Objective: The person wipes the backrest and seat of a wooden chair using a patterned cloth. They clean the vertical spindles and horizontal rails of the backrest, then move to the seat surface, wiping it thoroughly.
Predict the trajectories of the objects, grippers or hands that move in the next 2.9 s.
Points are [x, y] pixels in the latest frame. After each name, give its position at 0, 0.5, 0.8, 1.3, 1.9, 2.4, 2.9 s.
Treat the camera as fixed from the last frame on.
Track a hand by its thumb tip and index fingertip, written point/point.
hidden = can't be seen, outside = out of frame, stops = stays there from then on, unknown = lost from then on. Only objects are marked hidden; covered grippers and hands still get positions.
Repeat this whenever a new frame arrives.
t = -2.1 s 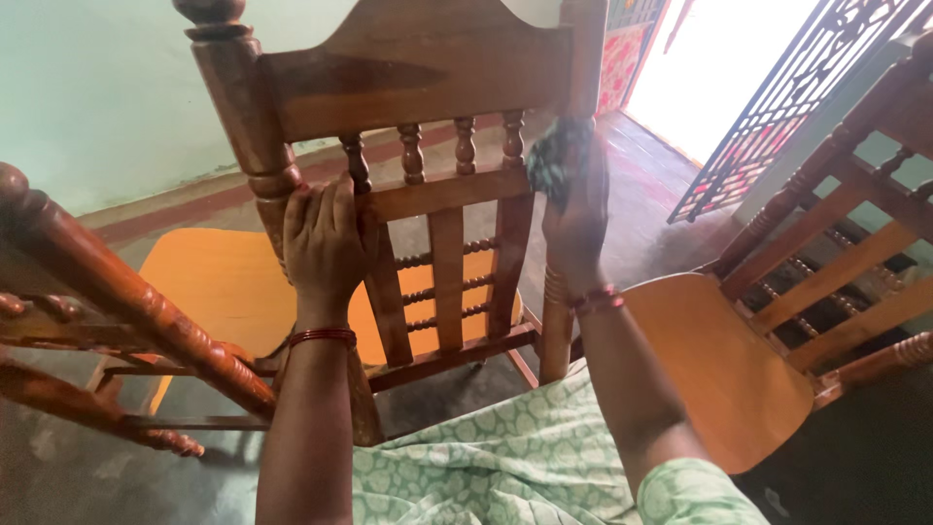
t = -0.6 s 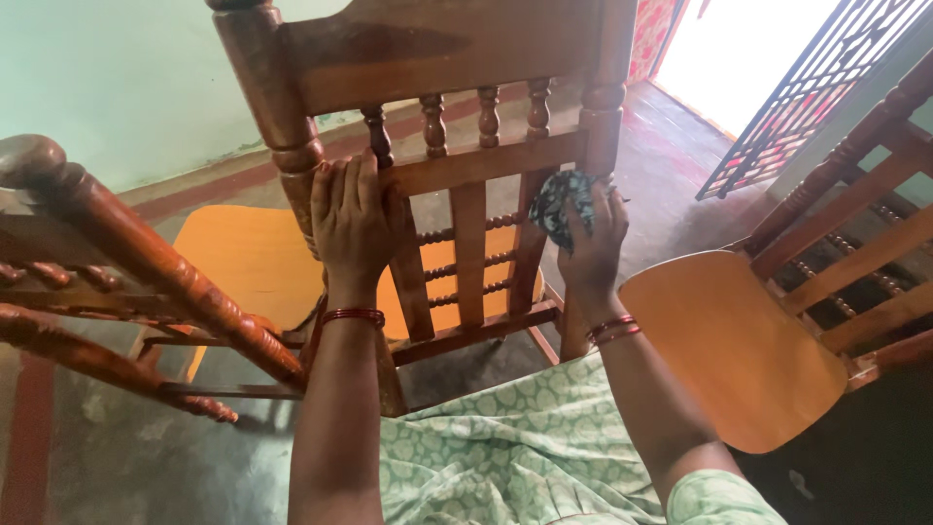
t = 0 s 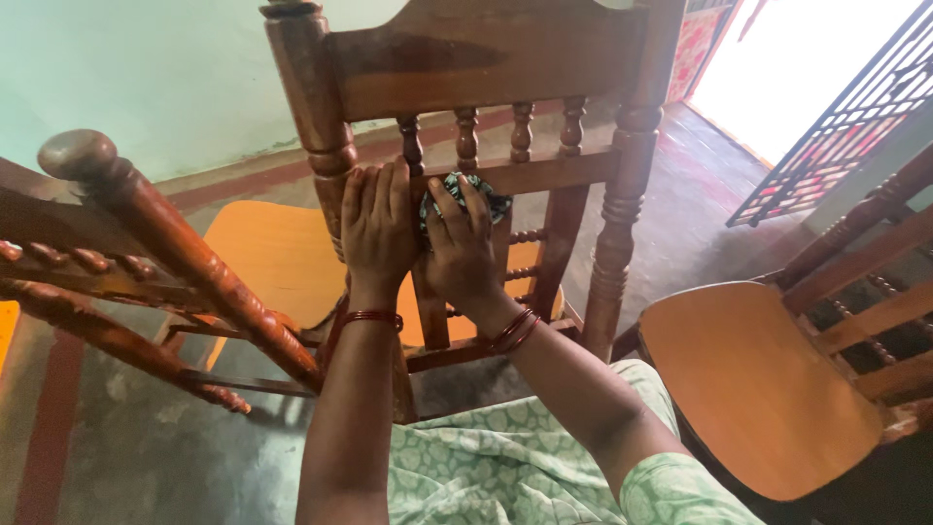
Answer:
green patterned cloth: [464, 203] [572, 192] [460, 103] [471, 14] [578, 20] [615, 40] [631, 74]
left hand: [412, 189]/[397, 157] [412, 188]/[397, 158] [411, 187]/[396, 159] [413, 187]/[398, 159] [396, 77]/[372, 27] [416, 67]/[372, 54] [409, 74]/[369, 51]
right hand: [426, 235]/[430, 206] [560, 215]/[571, 184] [469, 145]/[477, 87] [424, 20]/outside [579, 58]/outside [591, 73]/[621, 15] [617, 111]/[644, 62]

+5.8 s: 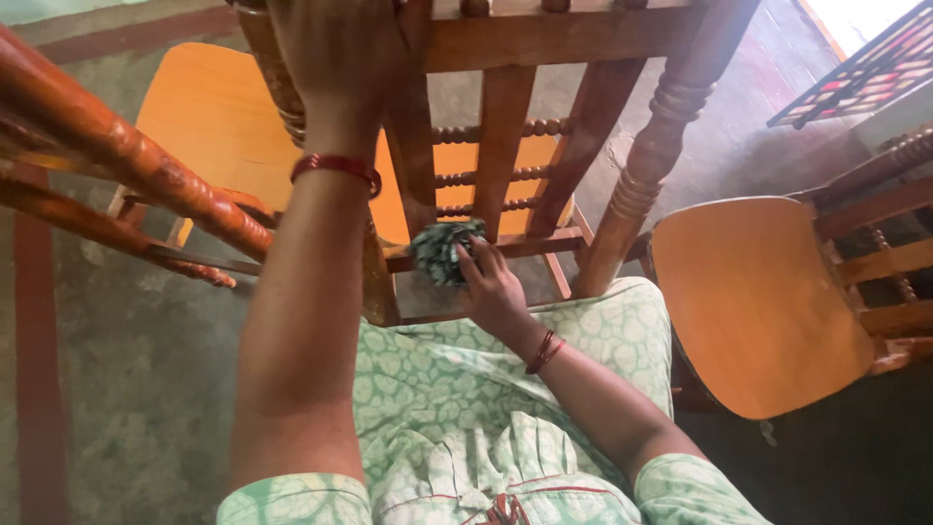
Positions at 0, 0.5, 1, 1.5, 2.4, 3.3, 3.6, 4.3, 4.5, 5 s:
green patterned cloth: [445, 249] [446, 253] [512, 253] [514, 188] [489, 156] [446, 108] [379, 22] [559, 93] [538, 161] [510, 235]
right hand: [464, 278]/[463, 242] [431, 273]/[426, 255] [521, 273]/[509, 249] [515, 233]/[522, 186] [485, 195]/[482, 160] [449, 150]/[444, 98] [373, 76]/[340, 12] [563, 135]/[561, 94] [525, 182]/[529, 159] [505, 257]/[517, 223]

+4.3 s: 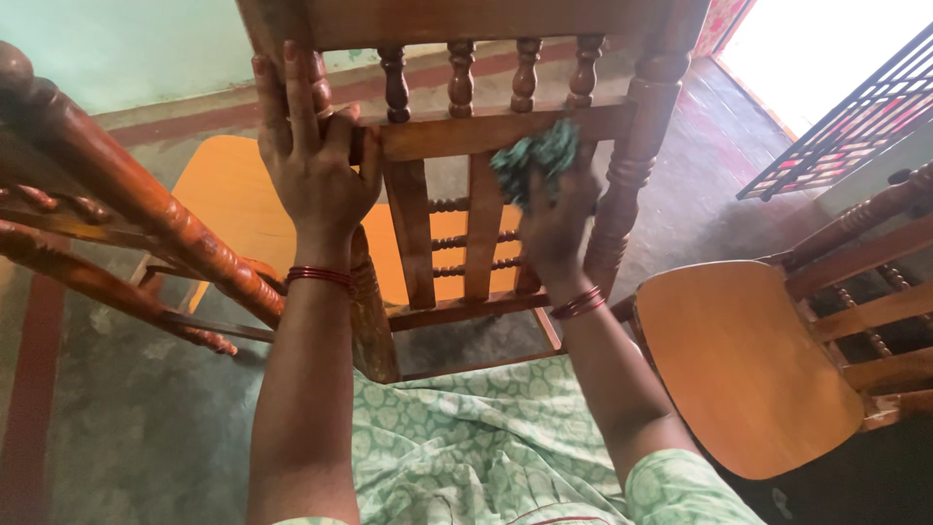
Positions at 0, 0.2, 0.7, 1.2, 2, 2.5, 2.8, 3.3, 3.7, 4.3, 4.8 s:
green patterned cloth: [534, 160] [522, 215] [503, 280] [560, 183] [529, 288] [633, 198] [619, 211] [632, 264] [618, 182] [617, 220] [603, 261]
right hand: [540, 193]/[536, 161] [512, 233]/[515, 214] [499, 299]/[508, 269] [547, 195]/[574, 156] [510, 308]/[511, 276] [596, 219]/[659, 178] [586, 223]/[654, 193] [600, 269]/[670, 243] [595, 179]/[645, 157] [587, 221]/[640, 196] [579, 255]/[639, 231]

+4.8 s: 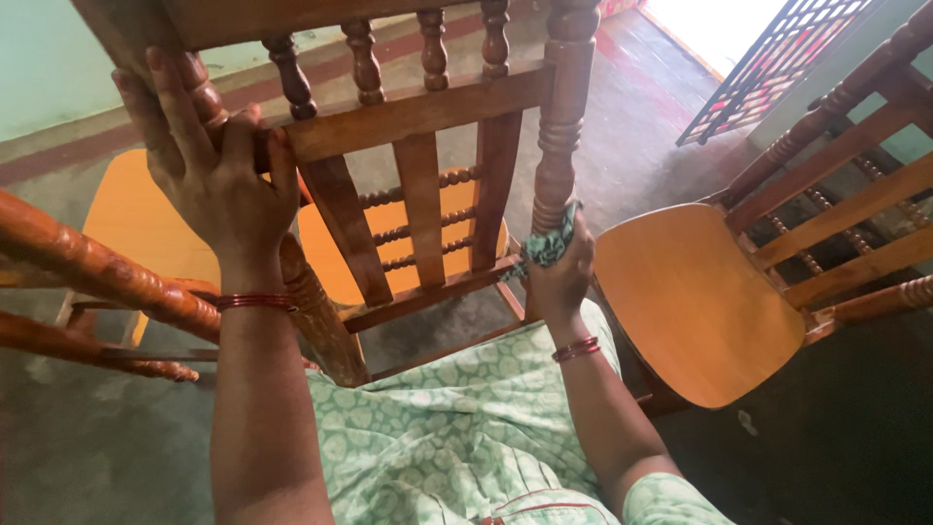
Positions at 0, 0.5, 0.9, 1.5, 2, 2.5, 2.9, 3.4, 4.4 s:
green patterned cloth: [548, 245] [551, 207] [557, 223] [541, 289] [449, 275] [280, 278] [350, 351] [309, 297] [439, 289]
left hand: [262, 142]/[257, 136] [263, 144]/[254, 137] [262, 148]/[254, 138] [274, 175]/[189, 152] [271, 247]/[271, 221] [279, 265]/[276, 233] [302, 303]/[337, 290] [318, 319]/[340, 302] [358, 276]/[354, 250]
right hand: [525, 242]/[578, 210] [528, 199]/[573, 160] [536, 219]/[556, 180] [520, 298]/[559, 267] [425, 288]/[465, 245] [266, 339]/[270, 261] [373, 379]/[343, 346] [334, 322]/[313, 272] [448, 314]/[420, 297]

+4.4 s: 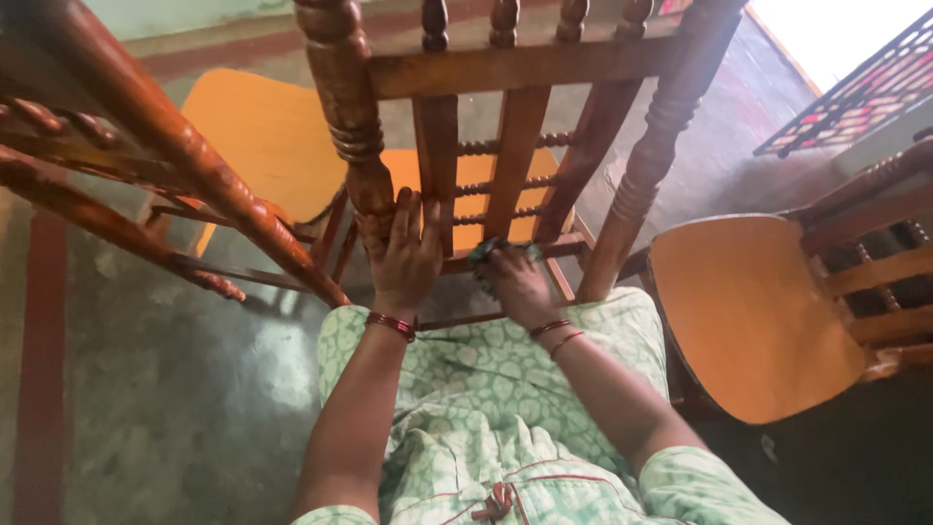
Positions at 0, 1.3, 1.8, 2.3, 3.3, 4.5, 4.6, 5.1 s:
green patterned cloth: [499, 258] [582, 315] [614, 201] [597, 244] [650, 158] [658, 183] [673, 178] [664, 135]
left hand: [430, 228]/[431, 202] [423, 205]/[438, 171] [415, 197]/[434, 167] [413, 193]/[433, 163] [418, 204]/[434, 161] [414, 206]/[429, 167] stops
right hand: [502, 285]/[478, 263] [598, 322]/[581, 298] [600, 219]/[607, 183] [614, 264]/[619, 223] [620, 180]/[705, 132] [664, 161]/[657, 154] [680, 157]/[688, 153] [664, 122]/[671, 89]

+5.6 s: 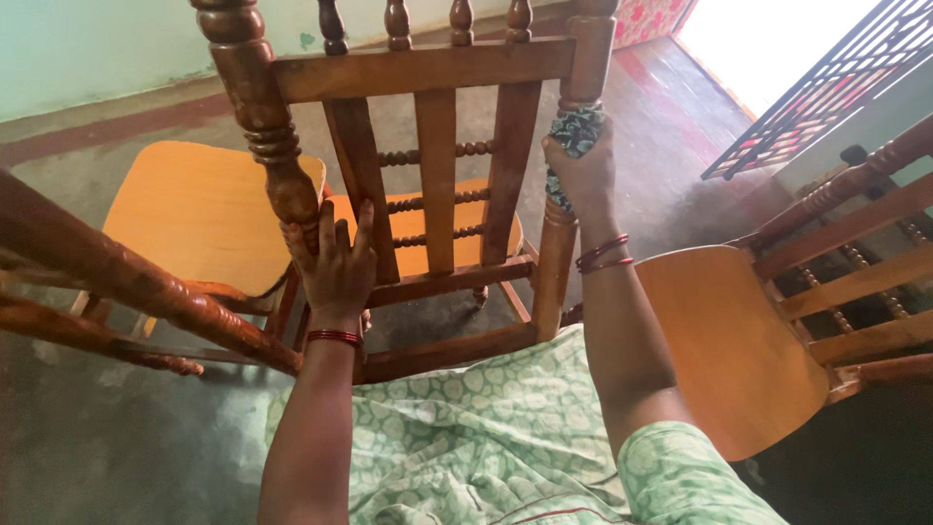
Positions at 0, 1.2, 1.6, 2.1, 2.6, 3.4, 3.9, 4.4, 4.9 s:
green patterned cloth: [573, 144] [611, 169] [568, 117] [580, 203] [588, 141] [601, 173] [570, 125] [559, 220] [578, 237]
right hand: [548, 144]/[588, 117] [581, 169]/[635, 142] [526, 142]/[569, 88] [560, 207]/[587, 180] [598, 121]/[641, 93] [585, 165]/[623, 145] [540, 136]/[614, 96] [530, 222]/[585, 198] [554, 232]/[598, 205]

